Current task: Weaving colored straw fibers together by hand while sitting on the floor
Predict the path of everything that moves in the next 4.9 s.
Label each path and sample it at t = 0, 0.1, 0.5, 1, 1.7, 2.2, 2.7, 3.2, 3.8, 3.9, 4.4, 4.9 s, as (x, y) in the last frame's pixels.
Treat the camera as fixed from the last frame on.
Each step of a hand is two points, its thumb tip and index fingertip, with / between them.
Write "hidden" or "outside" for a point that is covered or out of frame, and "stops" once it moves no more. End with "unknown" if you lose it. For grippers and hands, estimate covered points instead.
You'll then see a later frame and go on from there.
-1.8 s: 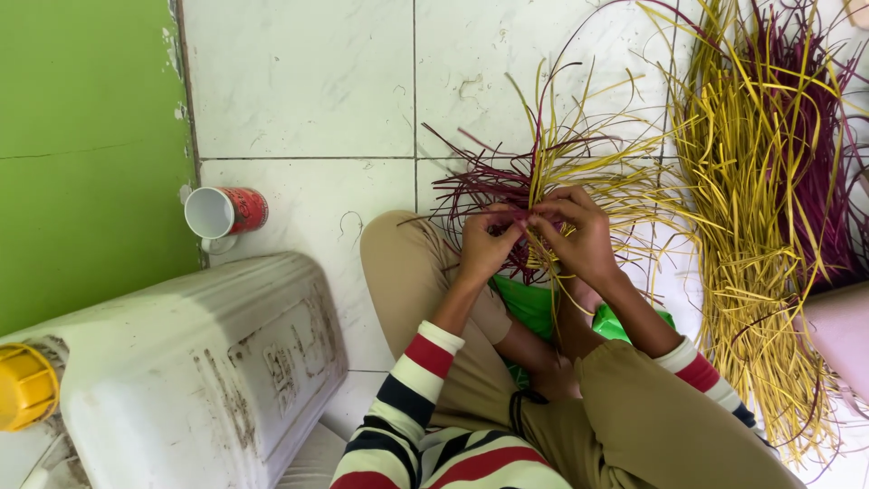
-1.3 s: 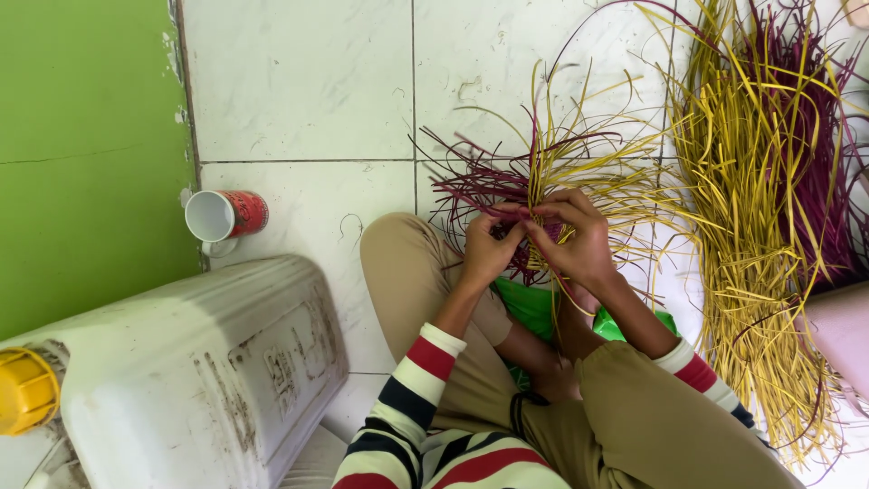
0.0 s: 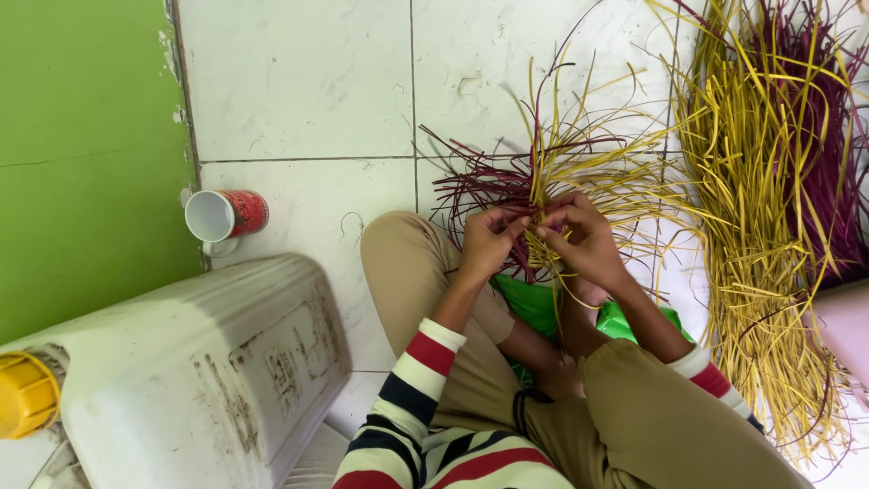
left hand: (532, 217)/(526, 213) (526, 218)/(528, 214) (528, 217)/(532, 211) (529, 217)/(530, 213) (526, 226)/(524, 220) (529, 222)/(525, 216) (532, 216)/(533, 212) (538, 202)/(538, 197) (537, 199)/(543, 187) (536, 198)/(542, 187) (538, 202)/(537, 196) (536, 206)/(535, 191)
right hand: (539, 231)/(544, 226) (561, 244)/(564, 237) (549, 221)/(548, 209) (545, 211)/(541, 203) (541, 242)/(540, 231) (551, 232)/(549, 225) (546, 231)/(550, 216) (557, 209)/(552, 192) (557, 198)/(555, 194) (556, 198)/(555, 194) (553, 198)/(551, 192) (554, 199)/(550, 189)

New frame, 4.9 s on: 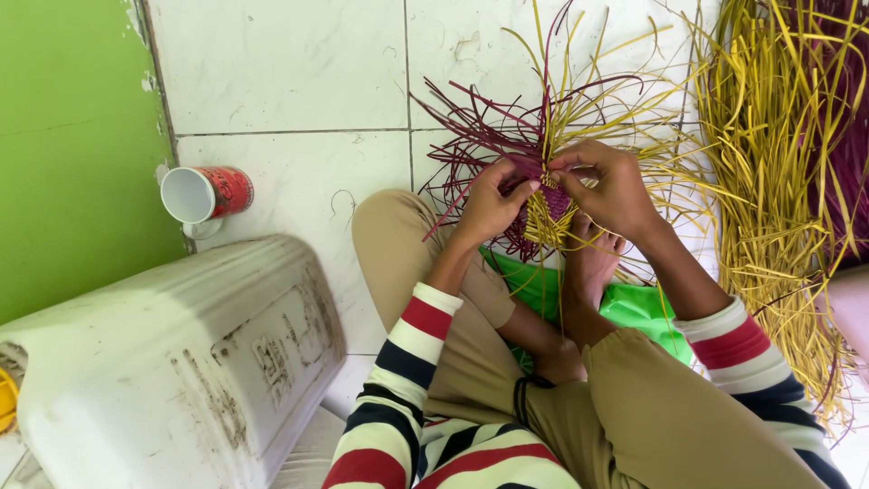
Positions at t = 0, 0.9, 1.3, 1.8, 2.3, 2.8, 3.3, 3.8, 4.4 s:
left hand: (539, 183)/(539, 168) (530, 182)/(530, 173) (532, 181)/(539, 173) (526, 179)/(538, 171) (536, 181)/(530, 180) (525, 175)/(534, 174) (529, 176)/(526, 178) (540, 166)/(531, 177) (525, 149)/(530, 159)

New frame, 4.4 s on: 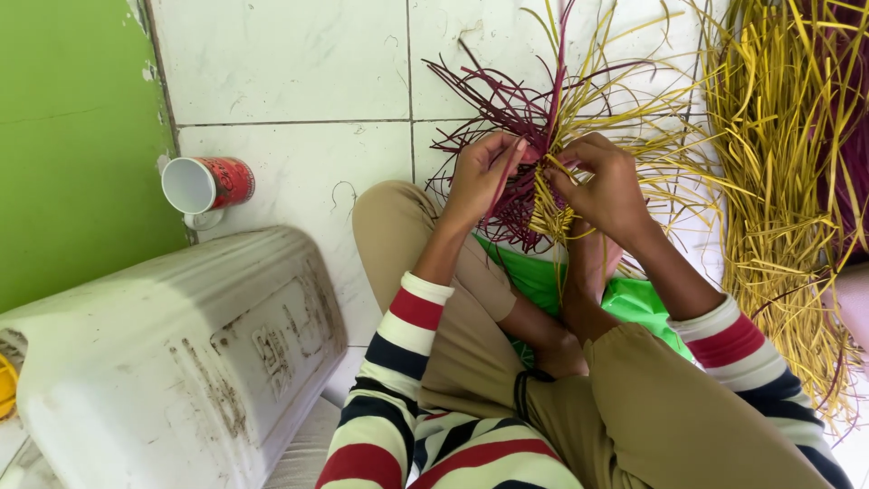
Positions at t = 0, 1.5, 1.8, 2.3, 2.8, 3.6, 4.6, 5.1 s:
left hand: (527, 143)/(532, 153) (539, 171)/(540, 167) (544, 180)/(544, 165) (535, 155)/(523, 178) (533, 147)/(542, 163) (540, 171)/(542, 162) stops
right hand: (547, 173)/(557, 164) (565, 150)/(560, 144) (557, 145)/(568, 132) (553, 178)/(556, 167) (561, 166)/(559, 158) (556, 164)/(549, 158) (569, 169)/(563, 161) (573, 160)/(569, 155)

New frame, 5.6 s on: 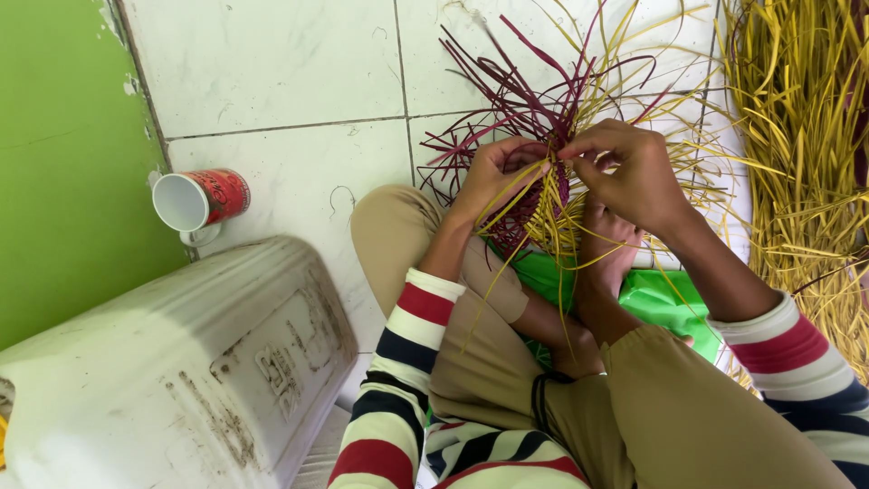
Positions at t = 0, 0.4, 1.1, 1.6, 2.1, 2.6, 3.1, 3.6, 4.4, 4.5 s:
right hand: (575, 161)/(564, 151) (561, 162)/(552, 145) (563, 147)/(576, 132) (558, 179)/(557, 174) (590, 323)/(569, 314) (551, 163)/(552, 150) (560, 183)/(555, 179) (593, 164)/(575, 157) (578, 135)/(576, 132) (572, 149)/(576, 145)

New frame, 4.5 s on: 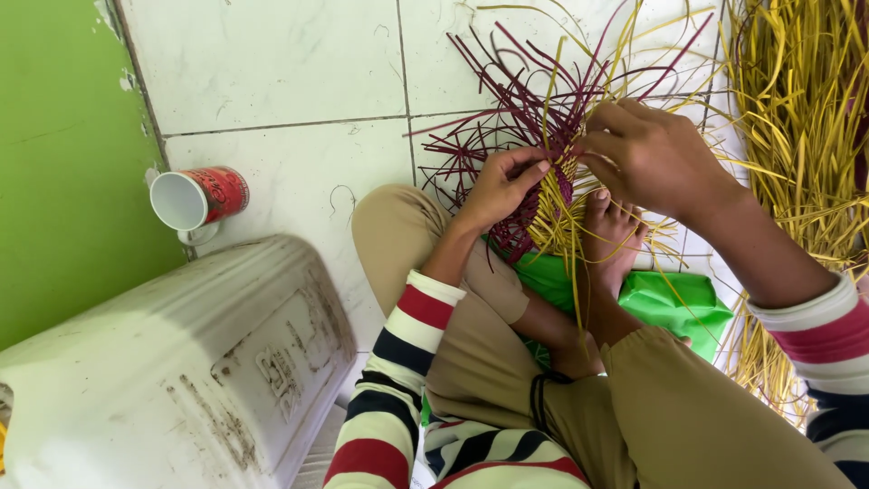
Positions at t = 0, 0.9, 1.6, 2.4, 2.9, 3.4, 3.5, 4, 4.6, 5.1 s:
left hand: (548, 164)/(556, 156) (551, 166)/(561, 160) (558, 176)/(557, 167) (559, 177)/(562, 168) (559, 179)/(560, 166) (562, 177)/(564, 164) (561, 175)/(562, 163) (556, 170)/(560, 155) stops
right hand: (579, 152)/(584, 148) (598, 138)/(577, 131) (581, 61)/(587, 66) (591, 122)/(578, 124) (595, 120)/(579, 109) (577, 126)/(553, 114) (573, 139)/(562, 132) (571, 142)/(574, 130) (570, 162)/(568, 157) (571, 148)/(570, 136)

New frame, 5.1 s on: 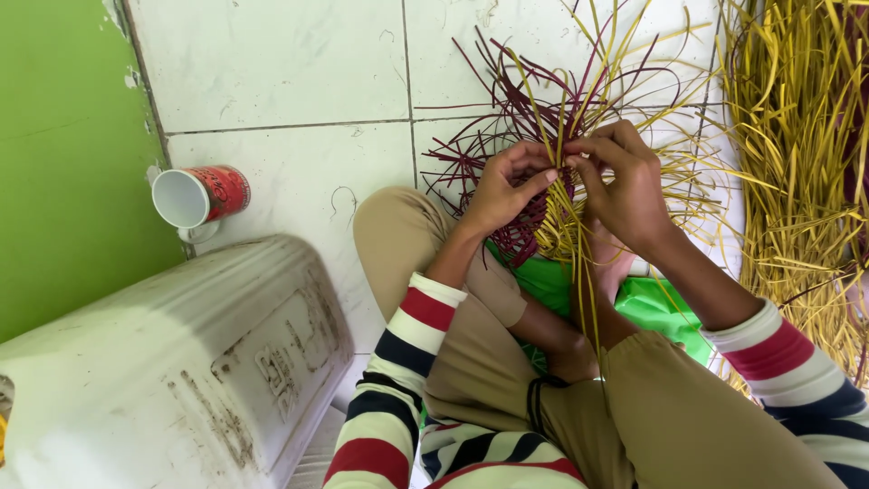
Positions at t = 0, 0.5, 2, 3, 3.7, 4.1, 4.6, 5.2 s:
maroon and yellow straw weaving: (557, 187) (553, 192) (557, 189) (556, 189) (554, 187) (555, 184) (556, 186) (569, 166)
left hand: (558, 175)/(557, 155) (562, 178)/(556, 167) (563, 183)/(558, 164) (567, 187)/(561, 169) (563, 182)/(549, 157) (563, 185)/(558, 172) (561, 161)/(557, 166) (562, 161)/(560, 173)
right hand: (571, 156)/(570, 144) (559, 205)/(556, 204) (589, 126)/(590, 122) (575, 161)/(569, 154) (577, 159)/(569, 153) unknown

